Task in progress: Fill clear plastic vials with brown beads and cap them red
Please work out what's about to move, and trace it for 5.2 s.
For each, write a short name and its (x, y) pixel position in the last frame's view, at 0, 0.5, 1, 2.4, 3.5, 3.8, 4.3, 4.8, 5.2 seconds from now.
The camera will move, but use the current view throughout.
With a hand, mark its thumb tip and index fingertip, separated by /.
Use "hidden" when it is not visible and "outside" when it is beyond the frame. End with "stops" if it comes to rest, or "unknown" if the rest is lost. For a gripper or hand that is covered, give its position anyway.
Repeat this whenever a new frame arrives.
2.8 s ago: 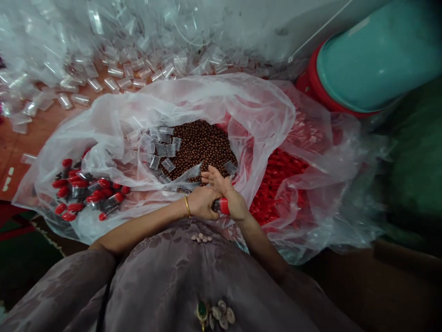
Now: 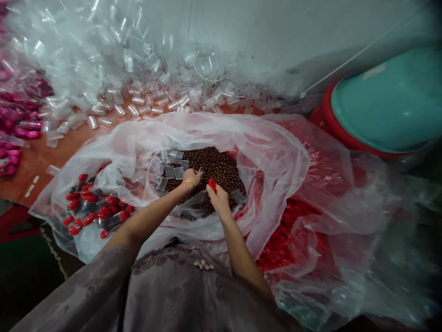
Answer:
clear plastic vial: (200, 173) (205, 167) (204, 196) (210, 223) hidden hidden hidden hidden hidden
red cap: (212, 184) (229, 183) (218, 188) (216, 225) hidden hidden hidden hidden hidden
clear plastic vial: hidden hidden hidden hidden (179, 177) (195, 178) (202, 173) (206, 169) (211, 198)
red cap: hidden hidden hidden hidden hidden hidden hidden (326, 223) (225, 189)
left hand: (203, 172)/(201, 177) (207, 173)/(207, 165) (205, 204)/(208, 195) (210, 228)/(209, 222) (178, 181)/(173, 181) (195, 176)/(188, 176) (206, 171)/(203, 178) (208, 173)/(209, 168) (214, 205)/(215, 199)
right hand: (208, 185)/(207, 190) (226, 185)/(220, 184) (221, 196)/(216, 185) (215, 195)/(207, 184) (271, 219)/(274, 216) (274, 223)/(275, 219) (274, 220)/(277, 217) (319, 231)/(321, 227) (230, 198)/(223, 189)

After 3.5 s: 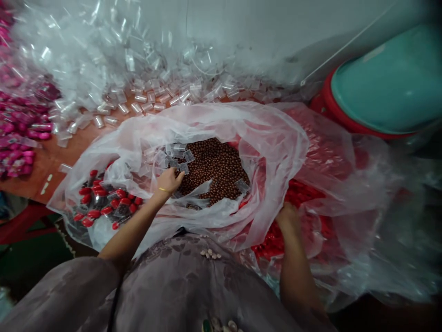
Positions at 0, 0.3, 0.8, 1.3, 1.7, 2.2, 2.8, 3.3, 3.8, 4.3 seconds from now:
clear plastic vial: (184, 169) (199, 170) (205, 165) (210, 160) (216, 184) (214, 195) (219, 198) (219, 201) stops
red cap: hidden hidden hidden (327, 202) (228, 175) (233, 180) (219, 183) (221, 187) (217, 190) (225, 201)
left hand: (183, 172)/(178, 174) (199, 167)/(192, 169) (209, 163)/(206, 169) (211, 163)/(212, 158) (218, 190)/(220, 186) (219, 205)/(221, 198) (228, 206)/(224, 203) (232, 210)/(225, 209) (228, 209)/(223, 207) (228, 213)/(224, 210)
right hand: (275, 206)/(278, 204) (278, 209)/(279, 206) (278, 207)/(281, 204) (321, 211)/(323, 206) (233, 183)/(227, 175) (240, 183)/(229, 182) (226, 195)/(222, 181) (230, 198)/(223, 184) (223, 202)/(219, 188) (215, 205)/(207, 188)

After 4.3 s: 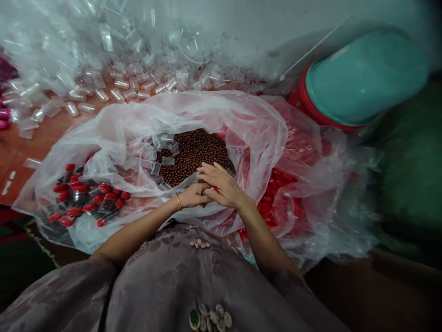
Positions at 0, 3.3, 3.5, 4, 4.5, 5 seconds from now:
clear plastic vial: hidden (181, 165) (185, 167) (201, 150) (203, 162) (201, 187)
red cap: hidden (310, 198) (303, 192) (238, 176) (221, 173) (209, 182)
left hand: (218, 200)/(214, 198) (186, 162)/(182, 165) (191, 168)/(186, 172) (203, 153)/(203, 152) (205, 167)/(206, 161) (211, 194)/(207, 191)
right hand: (206, 193)/(197, 178) (300, 199)/(302, 197) (291, 196)/(293, 187) (235, 180)/(231, 178) (218, 179)/(215, 177) (217, 187)/(209, 175)

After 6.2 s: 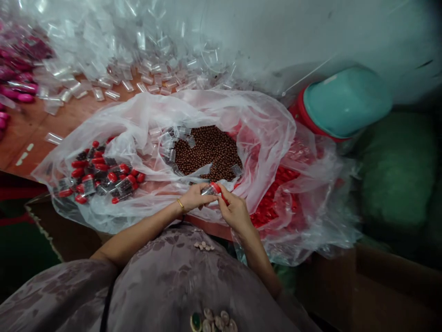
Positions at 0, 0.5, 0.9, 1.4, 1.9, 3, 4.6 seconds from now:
clear plastic vial: (208, 190) (217, 191) (229, 211) (218, 194) hidden hidden hidden
red cap: (216, 188) (226, 190) (235, 211) (223, 193) hidden hidden hidden
clear plastic vial: hidden hidden hidden hidden hidden (209, 153) (220, 172)
left hand: (221, 197)/(214, 195) (228, 201)/(222, 196) (231, 217)/(228, 211) (222, 197)/(217, 196) (152, 171)/(145, 162) (211, 154)/(207, 158) (225, 176)/(222, 174)
right hand: (220, 196)/(215, 182) (233, 199)/(223, 187) (236, 183)/(221, 176) (241, 164)/(220, 165) (276, 195)/(274, 191) unknown

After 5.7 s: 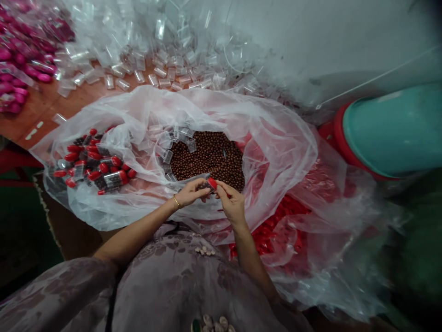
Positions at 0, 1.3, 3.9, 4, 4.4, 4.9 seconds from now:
clear plastic vial: (207, 185) (191, 207) hidden hidden hidden hidden
red cap: (213, 184) (195, 208) hidden hidden hidden hidden
clear plastic vial: hidden hidden (211, 153) (208, 159) (205, 174) (200, 179)
red cap: hidden hidden (240, 166) (233, 159) (217, 171) (207, 179)
left hand: (212, 190)/(210, 190) (195, 214)/(194, 211) (211, 158)/(213, 153) (209, 164)/(211, 158) (210, 179)/(211, 174) (211, 184)/(211, 182)
right hand: (219, 188)/(216, 181) (195, 187)/(187, 182) (234, 171)/(233, 170) (228, 160)/(227, 160) (220, 168)/(216, 172) (213, 178)/(219, 171)

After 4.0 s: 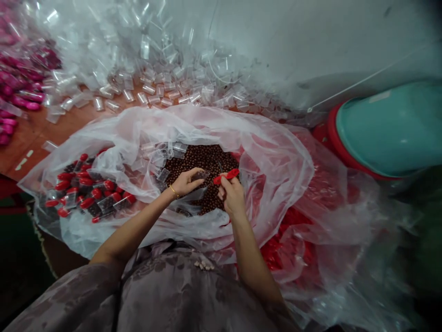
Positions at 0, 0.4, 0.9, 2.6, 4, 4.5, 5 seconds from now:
clear plastic vial: (202, 175) (200, 193) (196, 197) (203, 219) hidden hidden hidden
red cap: (227, 176) (212, 189) (203, 197) (207, 219) hidden hidden hidden
clear plastic vial: hidden hidden hidden hidden (184, 176) (206, 158) (200, 176)
left hand: (203, 181)/(206, 173) (205, 199)/(207, 192) (207, 203)/(207, 199) (206, 226)/(206, 220) (185, 178)/(179, 178) (207, 161)/(205, 159) (200, 183)/(201, 171)
right hand: (221, 177)/(221, 177) (214, 186)/(212, 189) (208, 197)/(214, 186) (219, 195)/(202, 187) unknown

